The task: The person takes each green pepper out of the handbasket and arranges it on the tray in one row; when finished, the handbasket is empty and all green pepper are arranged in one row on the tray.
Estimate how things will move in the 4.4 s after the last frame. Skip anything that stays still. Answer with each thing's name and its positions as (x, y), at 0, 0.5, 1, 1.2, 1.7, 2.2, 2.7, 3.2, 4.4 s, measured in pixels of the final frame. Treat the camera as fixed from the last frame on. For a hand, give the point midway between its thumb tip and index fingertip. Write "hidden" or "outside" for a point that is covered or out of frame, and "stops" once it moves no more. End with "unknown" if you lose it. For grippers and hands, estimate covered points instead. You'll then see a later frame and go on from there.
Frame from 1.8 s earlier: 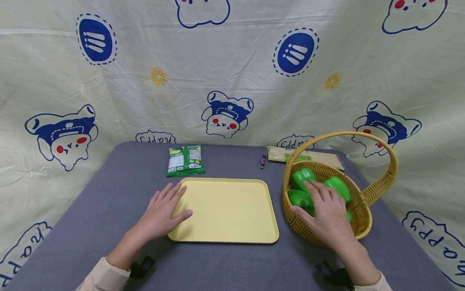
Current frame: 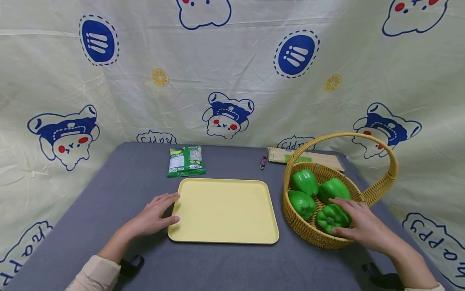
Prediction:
green bell pepper: (333, 218) (333, 218) (333, 218) (333, 218) (331, 218) (331, 218) (329, 218) (332, 213) (319, 205)
right hand: (334, 213) (335, 215) (336, 215) (335, 215) (335, 213) (332, 213) (332, 213) (335, 207) (325, 199)

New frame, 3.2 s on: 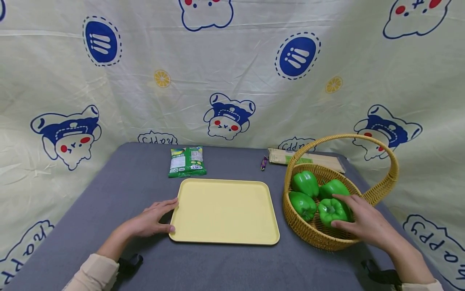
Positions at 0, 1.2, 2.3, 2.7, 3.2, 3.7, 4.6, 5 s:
green bell pepper: (333, 213) (319, 203) (273, 202) (260, 202) (244, 204) (233, 207) (216, 210) (210, 210)
right hand: (336, 208) (326, 200) (282, 199) (269, 199) (253, 200) (241, 202) (228, 206) (222, 207)

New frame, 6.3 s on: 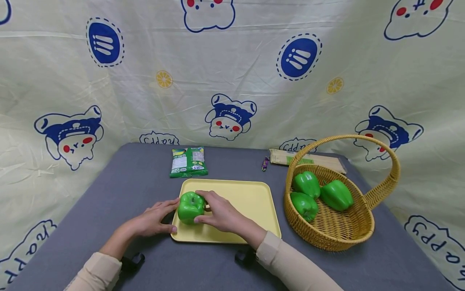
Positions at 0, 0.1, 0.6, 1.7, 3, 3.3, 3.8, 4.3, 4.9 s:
right hand: (203, 204) (202, 203) (198, 203) (217, 198) (275, 195) (288, 194) (303, 194) (311, 196) (315, 202)

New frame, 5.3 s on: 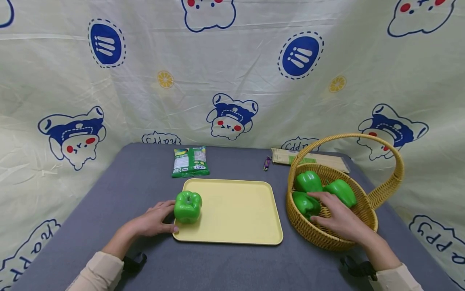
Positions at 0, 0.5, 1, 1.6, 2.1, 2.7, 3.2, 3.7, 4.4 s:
right hand: (315, 204) (311, 204) (310, 204) (312, 202) (313, 198) (316, 194) (314, 197) (314, 200) (314, 204)

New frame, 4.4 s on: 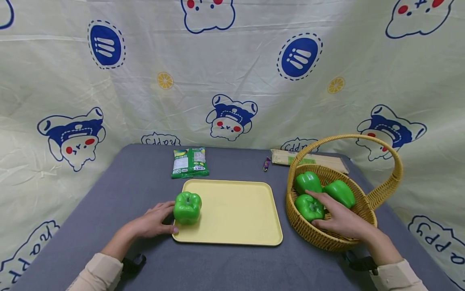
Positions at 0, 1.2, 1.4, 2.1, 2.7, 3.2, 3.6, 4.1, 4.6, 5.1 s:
green bell pepper: (310, 208) (314, 193) (314, 189) (298, 193) (277, 199) (261, 199) (250, 198) (238, 203) (231, 208) (227, 211)
right hand: (313, 205) (321, 190) (322, 189) (306, 193) (286, 198) (270, 198) (258, 197) (246, 200) (238, 204) (235, 206)

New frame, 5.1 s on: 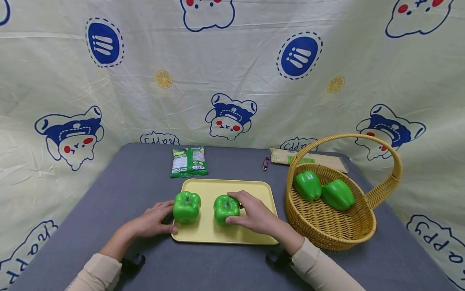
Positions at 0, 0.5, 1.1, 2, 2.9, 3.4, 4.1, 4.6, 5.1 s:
green bell pepper: (227, 210) (224, 210) (216, 207) stops
right hand: (235, 205) (232, 205) (226, 204) (225, 203) (254, 193) (270, 192) (293, 190) (310, 183) (317, 177)

